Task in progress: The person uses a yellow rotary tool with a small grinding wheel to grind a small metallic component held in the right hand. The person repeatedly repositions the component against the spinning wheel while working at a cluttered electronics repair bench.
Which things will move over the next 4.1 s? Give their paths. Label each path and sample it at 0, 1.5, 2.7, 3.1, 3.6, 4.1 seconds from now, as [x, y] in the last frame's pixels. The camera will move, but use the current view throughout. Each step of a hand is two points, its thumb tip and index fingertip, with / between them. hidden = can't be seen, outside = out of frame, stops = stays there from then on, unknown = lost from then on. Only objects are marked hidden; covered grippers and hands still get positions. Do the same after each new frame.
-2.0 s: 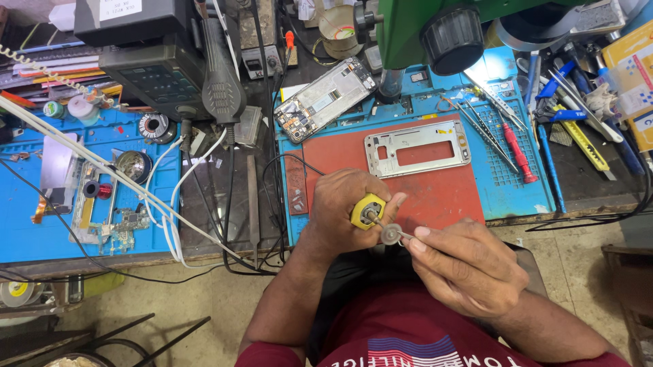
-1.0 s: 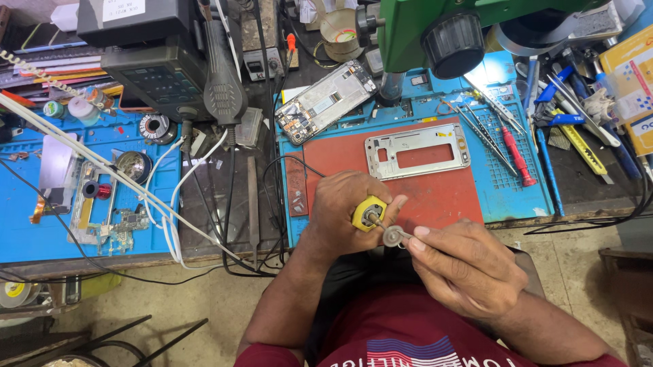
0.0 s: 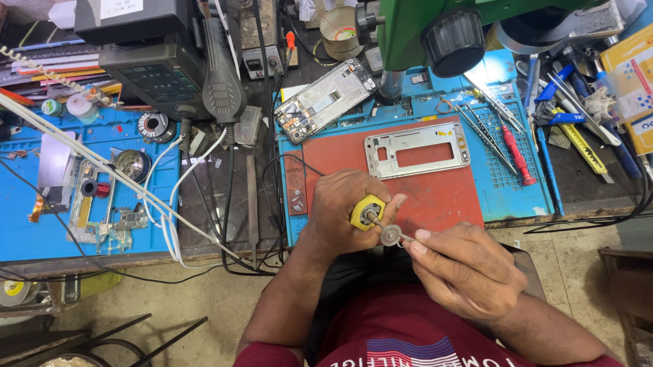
right hand: [411, 245]/[418, 242] [423, 239]/[425, 232] [419, 244]/[428, 235] stops

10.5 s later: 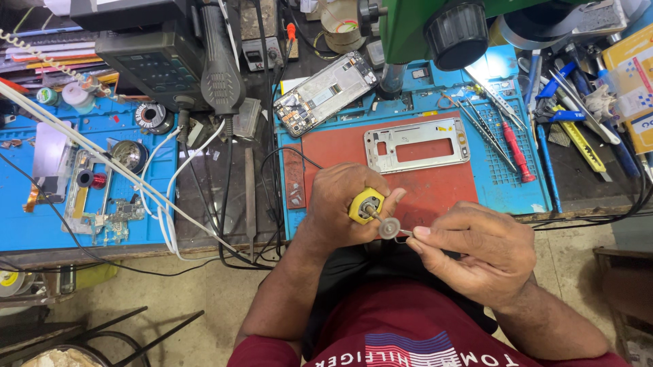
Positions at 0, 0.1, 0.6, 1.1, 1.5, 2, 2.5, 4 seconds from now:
yellow rotary tool with grinding wheel: [367, 207] [368, 208] [367, 208] [367, 208] [367, 208] [368, 207] [369, 207] [299, 317]
left hand: [403, 197]/[381, 195] [404, 197]/[381, 194] [403, 197]/[382, 196] [403, 197]/[382, 195] [403, 198]/[382, 195] [402, 198]/[382, 194] [402, 196]/[382, 194] [317, 326]/[290, 282]
right hand: [414, 240]/[423, 227] [415, 241]/[426, 227] [424, 241]/[421, 224] [422, 241]/[421, 224] [415, 243]/[420, 230] [415, 242]/[422, 231] [414, 236]/[421, 231] [527, 124]/[542, 135]

